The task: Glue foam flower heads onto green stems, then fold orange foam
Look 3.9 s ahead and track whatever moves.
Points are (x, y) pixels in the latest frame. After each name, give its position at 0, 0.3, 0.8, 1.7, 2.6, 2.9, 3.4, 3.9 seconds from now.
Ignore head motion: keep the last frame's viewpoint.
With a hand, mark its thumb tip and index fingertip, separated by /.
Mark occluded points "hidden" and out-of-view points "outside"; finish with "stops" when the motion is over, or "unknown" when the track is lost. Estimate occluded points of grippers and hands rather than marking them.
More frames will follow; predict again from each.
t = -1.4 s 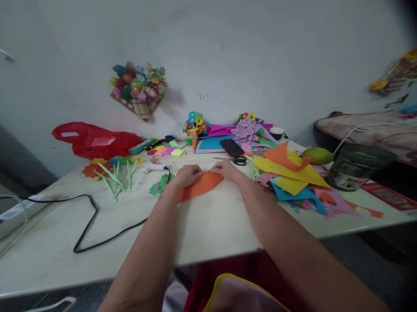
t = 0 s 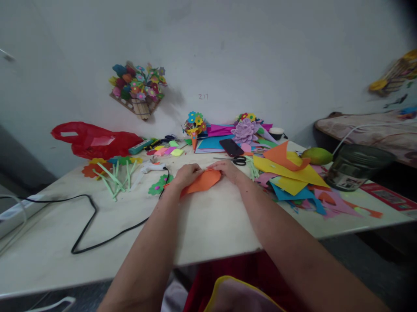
left hand: (203, 171)/(201, 174) (203, 169)/(202, 172) (204, 169)/(203, 172) (199, 168)/(196, 173) (199, 172)/(196, 177) (199, 172)/(196, 175) (198, 172)/(194, 176) (196, 172)/(192, 176)
right hand: (212, 169)/(207, 169) (210, 168)/(212, 170) (209, 168)/(210, 168) (209, 168)/(208, 170) (206, 172)/(206, 174) stops

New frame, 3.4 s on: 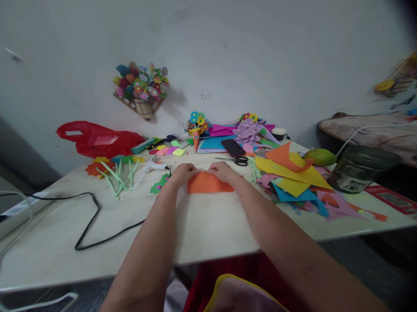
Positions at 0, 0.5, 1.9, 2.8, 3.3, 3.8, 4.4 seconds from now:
orange foam sheet: (208, 183) (209, 183) (198, 185) (171, 187) (125, 157) (121, 150) (187, 162)
white corded hot glue gun: (155, 166) (155, 166) (155, 166) (155, 166) (156, 162) (156, 159) (216, 146)
left hand: (199, 172)/(196, 175) (198, 172)/(194, 176) (192, 175)/(188, 178) (164, 177)/(158, 183) (115, 161)/(117, 167) (111, 155)/(115, 162) (179, 161)/(179, 167)
right hand: (208, 171)/(210, 175) (206, 172)/(207, 175) (209, 173)/(212, 175) (190, 161)/(199, 164) (162, 165)/(162, 160) (158, 167)/(154, 157) (215, 150)/(218, 151)

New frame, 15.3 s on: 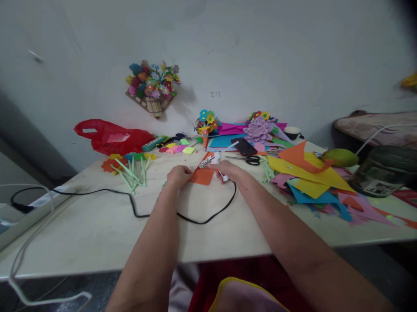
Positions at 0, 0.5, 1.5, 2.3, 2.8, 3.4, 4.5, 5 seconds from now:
left hand: (191, 176)/(191, 175) (189, 178)/(187, 178) (189, 177)/(188, 177) (189, 178)/(188, 178) (189, 178)/(188, 178) (188, 178)/(188, 178) (186, 172)/(186, 173) (193, 171)/(188, 167)

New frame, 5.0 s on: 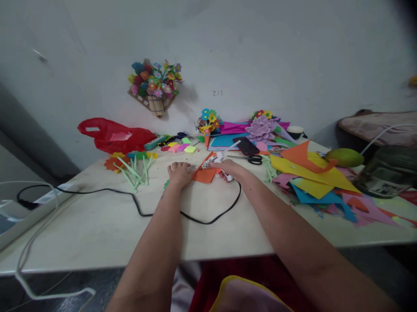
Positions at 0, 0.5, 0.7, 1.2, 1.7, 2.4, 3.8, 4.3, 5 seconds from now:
left hand: (194, 170)/(190, 166) (196, 171)/(190, 164) (197, 171)/(188, 162) (194, 176)/(187, 163) (195, 176)/(185, 164) (193, 169)/(187, 162) (201, 170)/(190, 161) (204, 171)/(193, 162) (201, 168)/(198, 163)
right hand: (209, 163)/(217, 170) (210, 163)/(216, 168) (211, 163)/(216, 168) (213, 158)/(216, 162) (209, 157)/(210, 160) (209, 158)/(209, 160) (213, 154)/(213, 158) stops

